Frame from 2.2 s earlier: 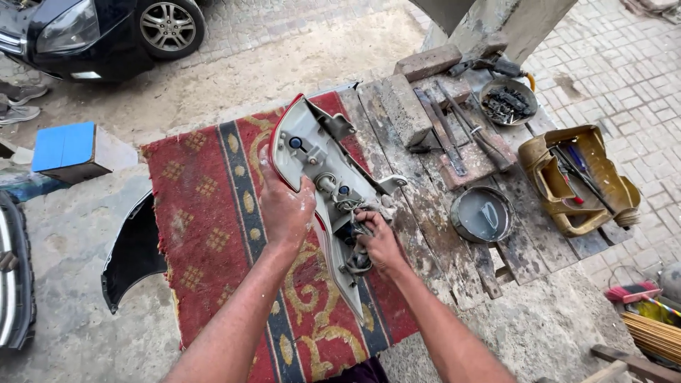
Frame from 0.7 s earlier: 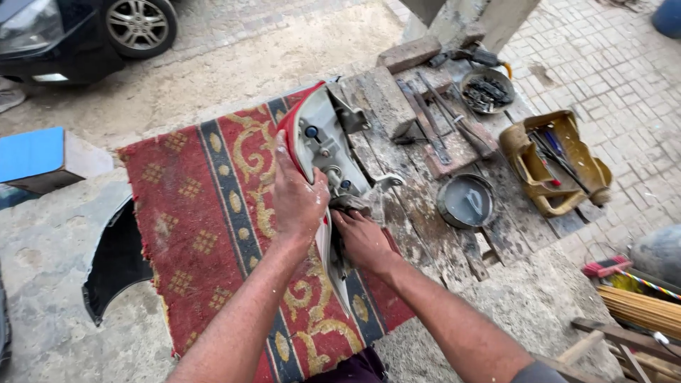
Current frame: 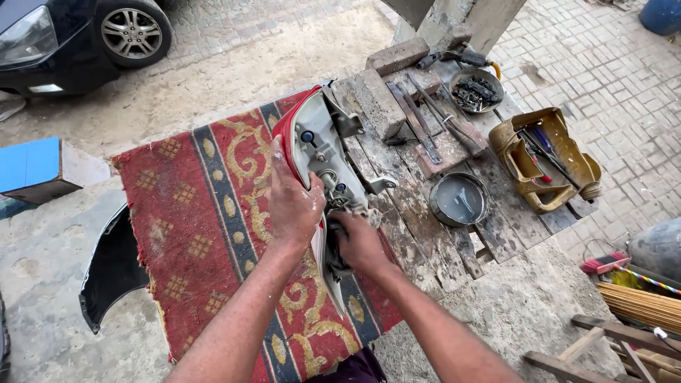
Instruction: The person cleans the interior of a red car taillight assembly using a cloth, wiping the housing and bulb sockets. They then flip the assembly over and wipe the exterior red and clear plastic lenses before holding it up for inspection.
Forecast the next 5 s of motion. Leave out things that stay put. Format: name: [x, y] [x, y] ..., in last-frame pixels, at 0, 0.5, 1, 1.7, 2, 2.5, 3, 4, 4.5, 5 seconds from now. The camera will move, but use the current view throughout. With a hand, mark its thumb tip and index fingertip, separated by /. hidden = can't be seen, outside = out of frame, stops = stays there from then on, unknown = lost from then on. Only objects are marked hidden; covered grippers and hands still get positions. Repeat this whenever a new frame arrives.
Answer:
red and grey car taillight assembly: [330, 183] [327, 182] [327, 183] [326, 182] [327, 181] [322, 180] [327, 179] [322, 180] [309, 187] [306, 185]
dirty grey cloth: [342, 236] [371, 224] [356, 213] [347, 213] [349, 220] [346, 214] [349, 217] [349, 227] [378, 198] [382, 229]
left hand: [310, 177]/[278, 135] [309, 177]/[276, 136] [308, 178]/[278, 137] [309, 176]/[279, 133] [306, 173]/[275, 131] [303, 174]/[272, 131] [310, 172]/[279, 129] [298, 179]/[265, 138] [280, 173]/[242, 152] [282, 178]/[249, 158]
right hand: [338, 234]/[330, 216] [381, 224]/[383, 214] [330, 245]/[335, 210] [341, 236]/[331, 215] [322, 254]/[328, 233] [337, 246]/[340, 233] [320, 251]/[325, 240] [322, 248]/[320, 215] [386, 224]/[381, 209] [392, 237]/[387, 223]

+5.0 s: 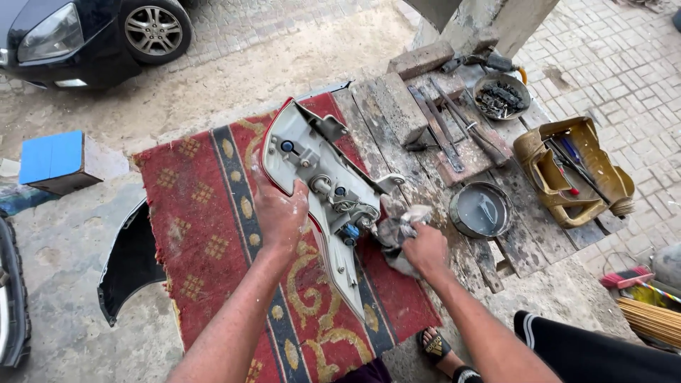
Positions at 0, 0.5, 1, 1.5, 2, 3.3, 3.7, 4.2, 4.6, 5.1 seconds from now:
red and grey car taillight assembly: [327, 193] [328, 192] [333, 189] [330, 191] [327, 189] [329, 192] [328, 193] [314, 193] [308, 200] [310, 200]
dirty grey cloth: [399, 236] [352, 209] [360, 212] [361, 227] [336, 193] [346, 181] [366, 227] [360, 187] [404, 225] [375, 262]
left hand: [302, 184]/[270, 163] [300, 180]/[269, 165] [305, 184]/[270, 157] [310, 184]/[272, 155] [314, 184]/[278, 155] [308, 182]/[272, 164] [305, 188]/[273, 172] [283, 190]/[246, 170] [267, 196]/[227, 180] [266, 196]/[231, 183]
right hand: [409, 244]/[404, 230] [348, 244]/[338, 215] [357, 256]/[342, 214] [365, 218]/[351, 193] [344, 205]/[324, 183] [352, 218]/[343, 188] [390, 230]/[376, 228] [375, 210]/[358, 189] [439, 221]/[439, 214] [378, 258]/[368, 245]

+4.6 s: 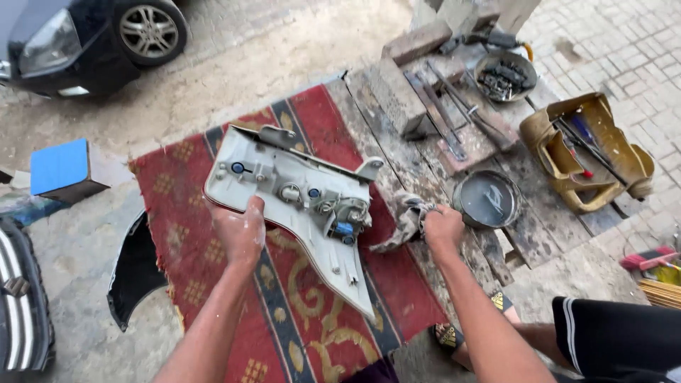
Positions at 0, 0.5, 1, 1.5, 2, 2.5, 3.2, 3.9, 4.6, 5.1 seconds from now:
dirty grey cloth: [405, 220] [375, 260] [372, 253] [370, 253] [370, 227] [359, 227] [368, 252] [368, 241] [387, 276] [387, 279]
left hand: [257, 199]/[215, 185] [258, 199]/[221, 187] [262, 195]/[225, 186] [260, 196]/[220, 185] [258, 198]/[219, 189] [261, 195]/[225, 187] [261, 191]/[227, 183] [263, 193]/[231, 187] [265, 200]/[226, 192] [255, 207]/[222, 198]
right hand: [441, 215]/[442, 207] [378, 256]/[367, 243] [367, 231]/[370, 220] [374, 227]/[377, 219] [351, 255]/[354, 234] [354, 241]/[353, 222] [358, 255]/[353, 236] [364, 268]/[339, 243] [395, 275]/[383, 264] [395, 276]/[384, 258]

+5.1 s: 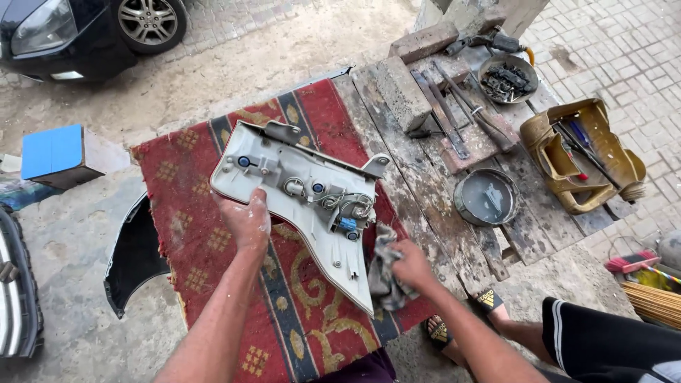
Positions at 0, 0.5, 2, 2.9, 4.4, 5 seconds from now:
dirty grey cloth: [387, 271] [375, 232] [378, 243] [377, 237] [394, 257] [379, 234]
left hand: [261, 195]/[228, 186] [252, 208]/[219, 205] [267, 203]/[234, 200] [272, 192]/[235, 181] [262, 199]/[229, 192] [253, 213]/[227, 219]
right hand: [396, 268]/[384, 251] [374, 237]/[384, 223] [375, 218]/[381, 218] [381, 209]/[382, 208] [401, 216]/[397, 228] [368, 239]/[366, 227]

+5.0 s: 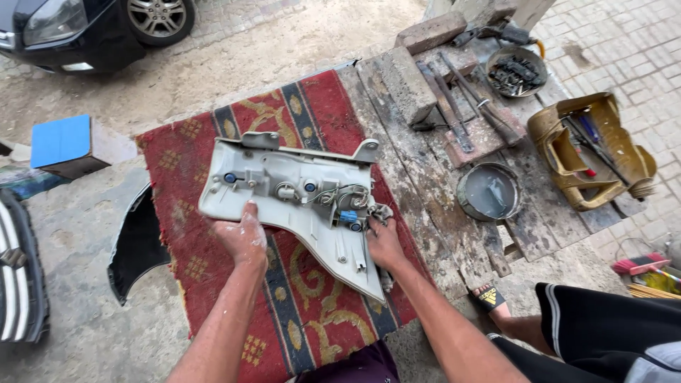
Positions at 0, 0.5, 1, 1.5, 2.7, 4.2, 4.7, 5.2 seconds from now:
red and grey car taillight assembly: [298, 199] [298, 202] [299, 203] [305, 194] [316, 195] [314, 194] [314, 192] [308, 173]
dirty grey cloth: [381, 229] [384, 239] [381, 243] [389, 276] [362, 257] [379, 222] [393, 204] [405, 204]
left hand: [254, 204]/[227, 210] [247, 207]/[220, 214] [244, 210]/[216, 218] [256, 195]/[233, 199] [279, 192]/[243, 183] [280, 191]/[243, 177] [269, 185]/[236, 181] [272, 163]/[239, 143]
right hand: [369, 233]/[368, 221] [367, 231]/[371, 216] [377, 231]/[372, 214] [379, 270]/[366, 263] [335, 237]/[336, 235] [387, 192]/[386, 188] [406, 190]/[398, 181] [430, 195]/[429, 186]

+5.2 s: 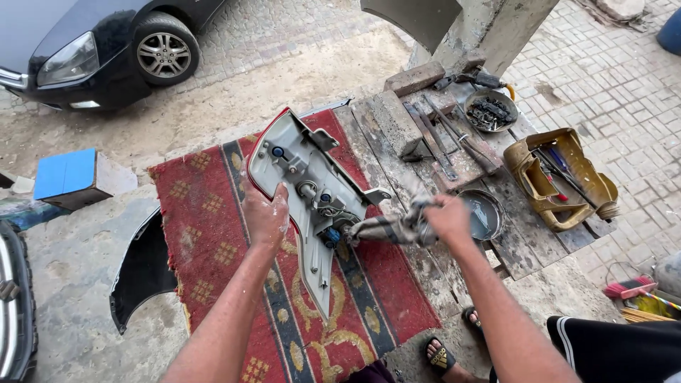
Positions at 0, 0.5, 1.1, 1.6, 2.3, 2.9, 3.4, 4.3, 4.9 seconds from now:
red and grey car taillight assembly: [313, 199] [315, 202] [323, 197] [327, 199] [314, 209] [328, 202] [340, 198] [315, 209] [290, 198]
dirty grey cloth: [399, 226] [386, 250] [389, 257] [393, 263] [381, 286] stops
left hand: [282, 190]/[252, 173] [288, 182]/[248, 157] [301, 174]/[280, 147] [310, 177]/[291, 149] [277, 192]/[261, 175] [310, 184]/[296, 163] [286, 266]/[263, 251] [197, 191]/[188, 177] [152, 190]/[146, 169]
right hand: [421, 218]/[419, 210] [394, 282]/[389, 263] [406, 290]/[397, 270] [411, 290]/[406, 276] [361, 207]/[368, 187] [360, 169]/[364, 162] [384, 173]/[390, 168] [404, 172]/[415, 181] [381, 166]/[402, 180]

